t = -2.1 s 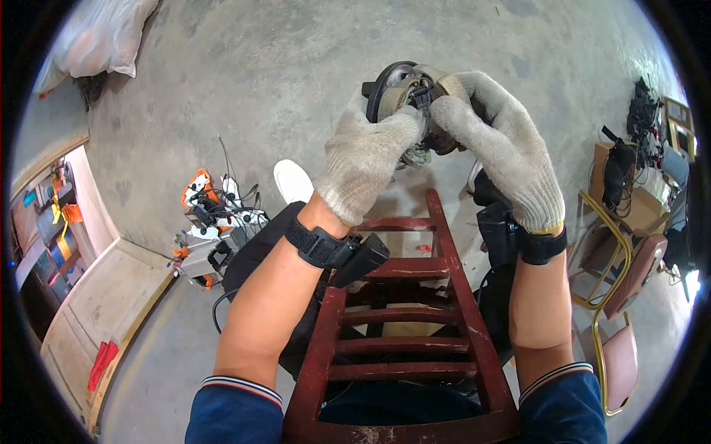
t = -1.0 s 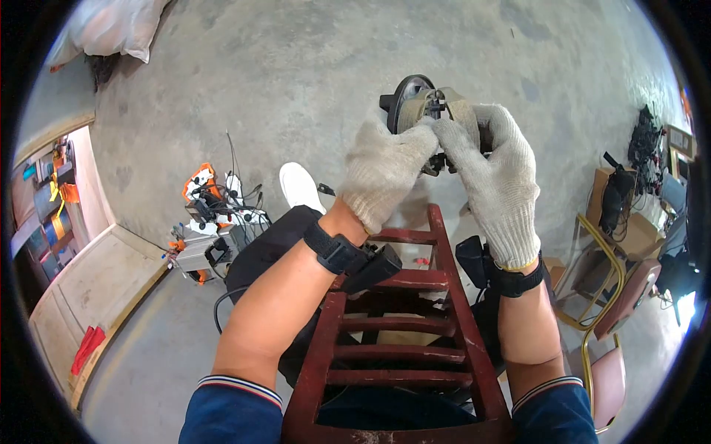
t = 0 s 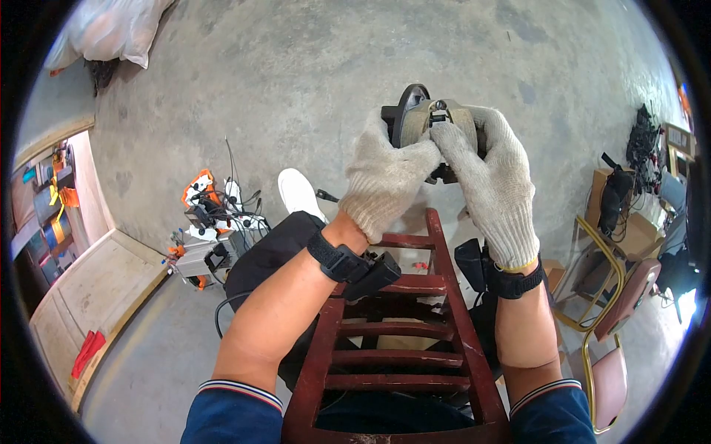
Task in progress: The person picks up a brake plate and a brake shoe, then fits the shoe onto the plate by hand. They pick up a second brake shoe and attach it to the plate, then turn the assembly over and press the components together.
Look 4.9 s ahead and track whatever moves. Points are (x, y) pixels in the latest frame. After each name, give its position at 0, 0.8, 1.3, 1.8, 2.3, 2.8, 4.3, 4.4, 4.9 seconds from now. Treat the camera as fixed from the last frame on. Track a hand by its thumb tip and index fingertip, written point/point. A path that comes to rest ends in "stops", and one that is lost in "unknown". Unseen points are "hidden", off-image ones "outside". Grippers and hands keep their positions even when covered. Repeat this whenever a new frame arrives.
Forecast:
round black brake plate with brake shoe: (417, 129) (416, 127) (419, 133) (420, 129) (421, 128) (428, 136) (441, 153) (441, 156) (422, 135)
curved metal brake shoe: (462, 128) (464, 128) (466, 129) (468, 126) (473, 124) (478, 131) (481, 152) (480, 153) (476, 131)
left hand: (435, 140)/(416, 125) (439, 134)/(415, 125) (441, 135)/(425, 125) (443, 133)/(429, 128) (451, 143)/(433, 124) (453, 153)/(451, 138) (443, 185)/(456, 146) (432, 183)/(453, 151) (433, 165)/(445, 149)
right hand: (438, 132)/(455, 123) (457, 119)/(456, 112) (453, 121)/(456, 109) (454, 125)/(463, 108) (450, 123)/(462, 105) (460, 124)/(468, 112) (491, 116)/(474, 105) (494, 116)/(473, 103) (456, 131)/(474, 101)

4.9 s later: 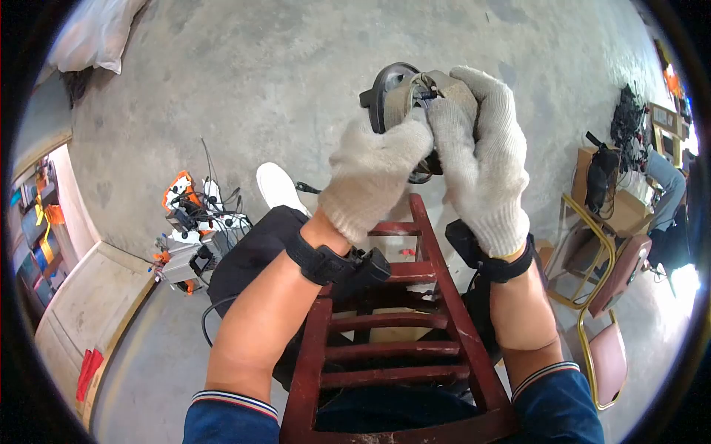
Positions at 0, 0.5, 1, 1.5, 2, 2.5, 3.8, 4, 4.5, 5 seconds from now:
round black brake plate with brake shoe: (400, 117) (400, 107) (402, 107) (397, 107) (398, 108) (401, 112) (411, 119) (412, 119) (418, 121) (427, 132)
curved metal brake shoe: (459, 109) (457, 104) (461, 102) (455, 102) (455, 108) (456, 114) (464, 120) (465, 121) (469, 121) (470, 131)
left hand: (414, 148)/(425, 130) (418, 147)/(427, 123) (430, 137)/(429, 109) (433, 133)/(424, 109) (430, 130)/(418, 101) (414, 147)/(424, 119) (415, 150)/(417, 118) (414, 140)/(412, 119) (406, 161)/(424, 132) (410, 169)/(416, 130)
right hand: (437, 109)/(455, 78) (439, 112)/(465, 80) (441, 106)/(464, 78) (446, 101)/(459, 74) (446, 88)/(455, 74) (456, 86)/(453, 77) (469, 83)/(460, 79) (468, 83)/(458, 79) (468, 82)/(460, 78) (468, 96)/(465, 93)

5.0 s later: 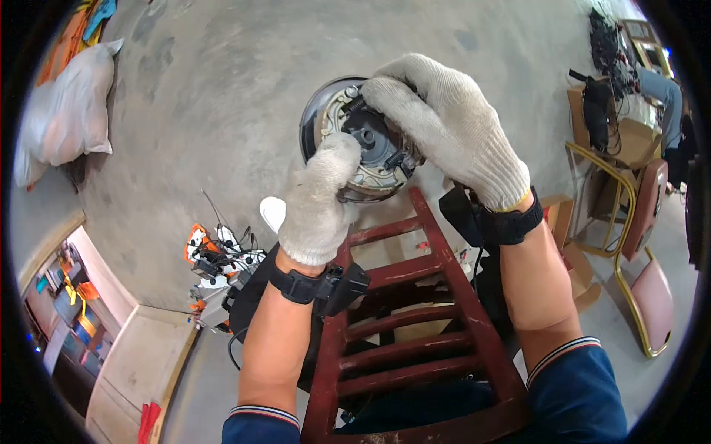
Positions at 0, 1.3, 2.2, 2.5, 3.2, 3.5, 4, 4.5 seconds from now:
round black brake plate with brake shoe: (361, 139) (373, 147) (367, 144) (368, 147) (360, 143) (360, 139) stops
curved metal brake shoe: (398, 124) (416, 139) (409, 134) (403, 138) (393, 129) stops
left hand: (363, 176)/(358, 138) (378, 187)/(350, 150) (349, 170)/(329, 134) (318, 142)/(340, 117) (324, 150)/(341, 119) (325, 142)/(344, 113) (340, 172)/(328, 143) (330, 157)/(334, 132)
right hand: (377, 92)/(385, 87) (391, 91)/(398, 89) (399, 88)/(398, 95) (384, 105)/(395, 98) (385, 100)/(381, 94) (382, 106)/(381, 90) (377, 92)/(406, 94) (383, 95)/(407, 98)

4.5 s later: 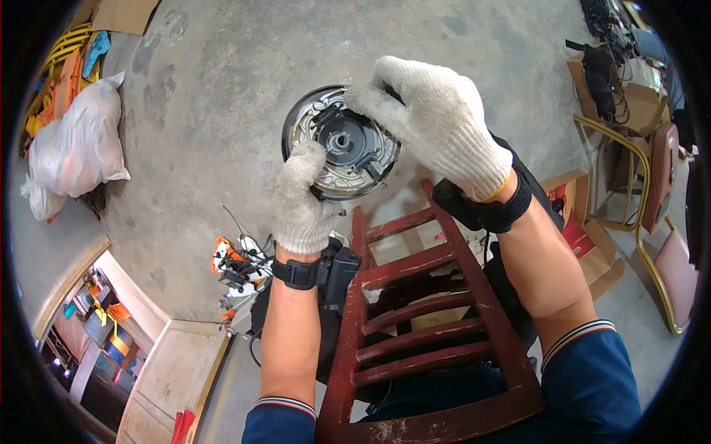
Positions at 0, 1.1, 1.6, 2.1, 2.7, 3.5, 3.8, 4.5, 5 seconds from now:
round black brake plate with brake shoe: (341, 142) (334, 139) (316, 133) (314, 135) (310, 131) (315, 123) (324, 115) (323, 120) (322, 126)
curved metal brake shoe: (370, 124) (363, 118) (332, 99) (334, 100) (327, 100) (346, 104) (353, 100) (360, 114) (357, 128)
left hand: (321, 161)/(324, 138) (297, 149)/(316, 125) (268, 129)/(299, 104) (284, 138)/(299, 112) (251, 130)/(285, 107) (278, 134)/(300, 110) (311, 134)/(304, 109) (336, 151)/(299, 107) (329, 167)/(293, 108)
right hand: (358, 98)/(384, 96) (357, 77)/(357, 94) (339, 111)/(352, 119) (333, 143)/(344, 128) (340, 106)/(345, 113) (341, 112)/(360, 103) (337, 107)/(348, 79) (339, 139)/(334, 79) (345, 148)/(326, 98)

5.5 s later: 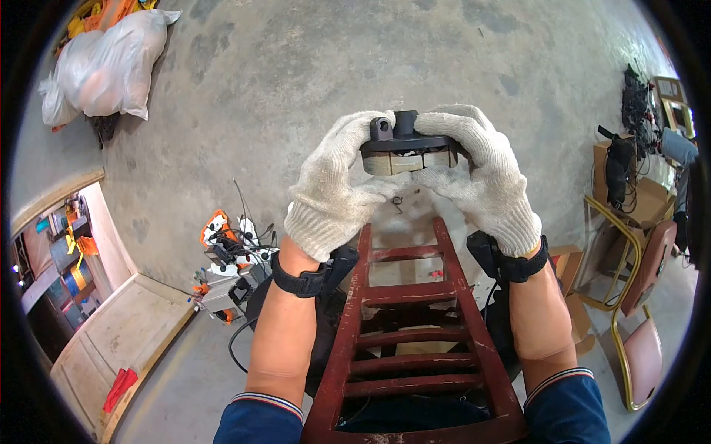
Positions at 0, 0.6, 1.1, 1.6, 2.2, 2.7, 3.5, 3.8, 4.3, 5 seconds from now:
round black brake plate with brake shoe: (408, 145) (407, 144) (407, 147) (409, 147) (412, 146) (410, 142) (406, 141) (409, 146) (415, 163) (416, 168)
curved metal brake shoe: (439, 160) (437, 158) (435, 159) (439, 151) (442, 152) (440, 150) (435, 150) (438, 145) (446, 163) (445, 169)
left hand: (407, 176)/(390, 119) (407, 175)/(388, 119) (390, 168)/(380, 126) (395, 162)/(375, 124) (413, 170)/(385, 128) (416, 170)/(381, 124) (417, 167)/(375, 122) (401, 150)/(376, 119) (381, 135)/(380, 128) (362, 129)/(387, 116)
right hand: (425, 172)/(425, 125) (421, 172)/(424, 123) (417, 173)/(424, 122) (431, 167)/(433, 117) (434, 163)/(437, 122) (434, 161)/(435, 114) (435, 163)/(434, 112) (429, 149)/(438, 118) (446, 128)/(439, 132) (454, 188)/(438, 135)

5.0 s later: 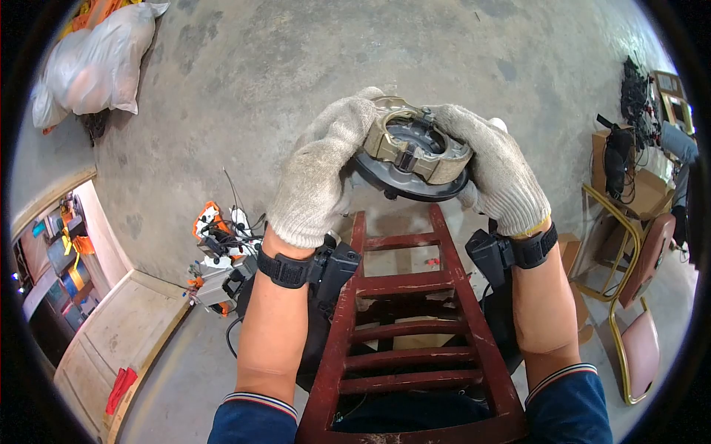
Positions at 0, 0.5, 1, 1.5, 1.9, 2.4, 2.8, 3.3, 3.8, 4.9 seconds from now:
round black brake plate with brake shoe: (411, 152) (409, 150) (380, 130) (366, 121) (350, 116) (374, 115) (393, 122) (396, 129) (409, 120) (393, 116)
curved metal brake shoe: (443, 153) (442, 151) (407, 126) (382, 120) (375, 110) (406, 114) (426, 126) (428, 139) (434, 131) hidden
left hand: (351, 110)/(379, 97) (352, 112)/(377, 96) (363, 124)/(353, 106) (346, 124)/(346, 109) (333, 124)/(334, 106) (360, 125)/(348, 105) (380, 133)/(364, 103) (371, 129)/(372, 111) (355, 123)/(358, 116) (365, 140)/(373, 118)
right hand: (452, 174)/(435, 117) (439, 153)/(423, 111) (451, 128)/(469, 87) (371, 409)/(360, 373) (364, 382)/(351, 350) (453, 108)/(448, 111) (437, 119)/(450, 105) (436, 131)/(441, 128) (434, 129)/(451, 114) (442, 120)/(433, 124)

